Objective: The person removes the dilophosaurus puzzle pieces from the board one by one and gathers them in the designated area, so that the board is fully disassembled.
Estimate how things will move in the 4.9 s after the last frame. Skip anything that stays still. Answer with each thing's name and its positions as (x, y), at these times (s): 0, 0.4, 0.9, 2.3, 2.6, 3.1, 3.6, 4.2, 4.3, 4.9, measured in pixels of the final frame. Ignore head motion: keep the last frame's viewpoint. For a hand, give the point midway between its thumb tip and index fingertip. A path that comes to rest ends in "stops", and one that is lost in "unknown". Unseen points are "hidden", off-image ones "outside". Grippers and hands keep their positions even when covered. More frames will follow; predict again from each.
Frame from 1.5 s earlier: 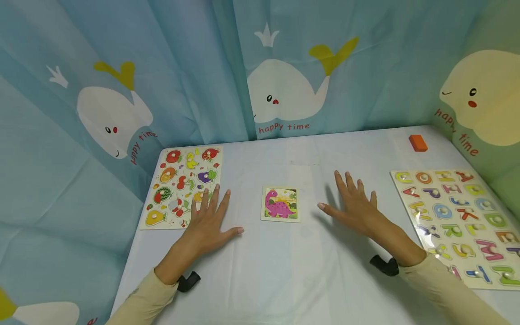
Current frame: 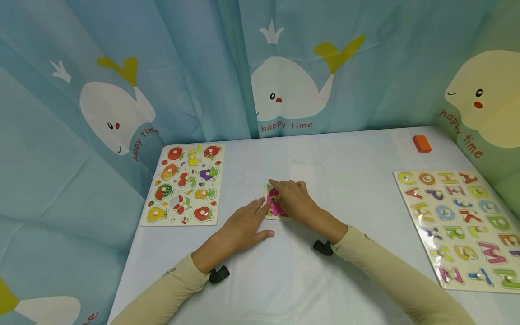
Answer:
pink dinosaur head puzzle piece: (273, 191) (273, 191) (272, 191) (272, 189) (279, 188) (324, 177) (327, 181) stops
right hand: (281, 191) (281, 193) (280, 194) (281, 190) (292, 183) (334, 173) (336, 177) (329, 171) (323, 171) (290, 194)

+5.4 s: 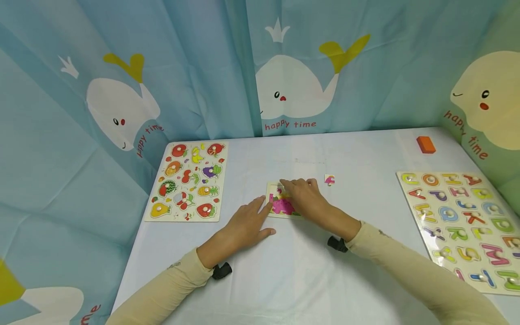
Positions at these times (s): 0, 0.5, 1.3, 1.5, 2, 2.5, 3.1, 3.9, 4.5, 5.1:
white puzzle piece with pink tip: (283, 190) (283, 189) (284, 189) (285, 189) (287, 186) (332, 170) (353, 179) stops
right hand: (294, 192) (293, 190) (294, 193) (294, 192) (301, 183) (345, 168) (367, 177) (348, 175) (306, 193) (304, 193)

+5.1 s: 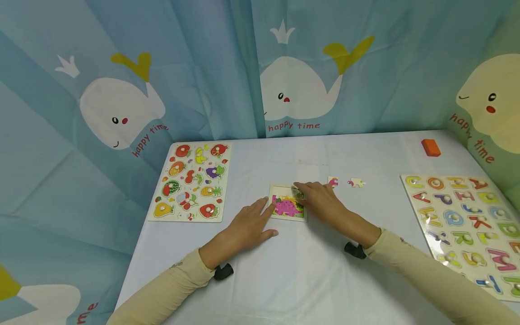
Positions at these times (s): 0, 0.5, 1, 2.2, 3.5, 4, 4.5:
green foliage corner puzzle piece: (297, 192) (298, 192) (298, 192) (332, 173) (376, 184) stops
right hand: (307, 195) (307, 195) (306, 196) (341, 172) (388, 182) (375, 174) (315, 186)

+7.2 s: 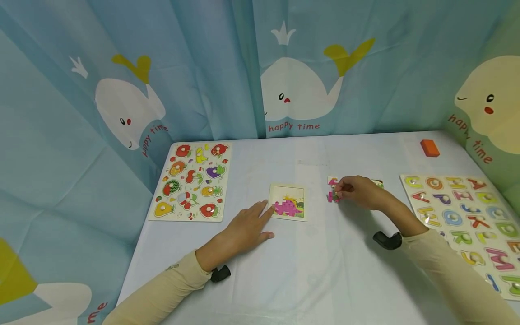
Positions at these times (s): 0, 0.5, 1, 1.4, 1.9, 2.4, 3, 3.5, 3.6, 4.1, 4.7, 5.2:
pink and yellow cross-shaped puzzle piece: (288, 202) (288, 202) (288, 202) (288, 202) (288, 200) (288, 199) (308, 185) (361, 192) (363, 197) (360, 199) stops
right hand: (347, 195) (345, 195) (331, 192) (300, 198) (296, 201) (295, 202) (322, 182) (372, 188) (374, 192) (370, 195) (342, 191) (308, 204)

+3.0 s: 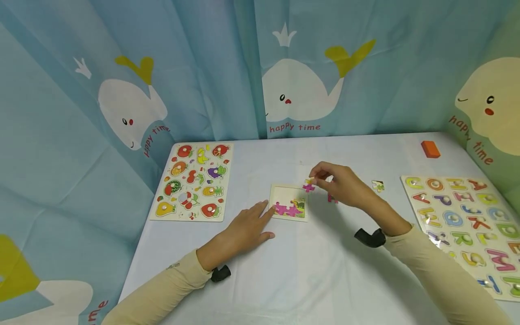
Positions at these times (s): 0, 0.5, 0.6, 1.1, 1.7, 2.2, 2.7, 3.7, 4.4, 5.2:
pink and yellow cross-shaped puzzle piece: (309, 185) (361, 192) (363, 198) (361, 200) stops
orange, green and pink puzzle piece: (299, 204) (299, 204) (299, 204) (299, 204) (299, 204) (299, 203) (299, 202) (299, 202) (340, 186) (380, 204)
right hand: (323, 182) (372, 188) (375, 192) (370, 195) (342, 191) (308, 204) (308, 205) (310, 202) (355, 185) (393, 201)

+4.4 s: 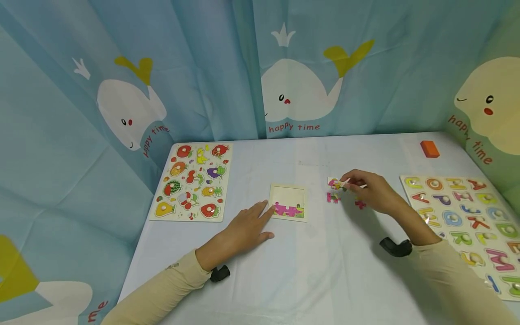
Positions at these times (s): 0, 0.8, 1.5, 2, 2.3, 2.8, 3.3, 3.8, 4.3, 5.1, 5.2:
orange, green and pink puzzle piece: (340, 186) (379, 204) stops
pink and green corner puzzle piece: (279, 209) (279, 209) (279, 209) (278, 208) (277, 208) (277, 207) (280, 204) (326, 201) (333, 214) hidden hidden
right hand: (354, 185) (392, 200) (317, 203) (285, 205) (285, 207) (285, 209) (289, 200) (337, 199) (343, 210) (324, 204) (317, 205)

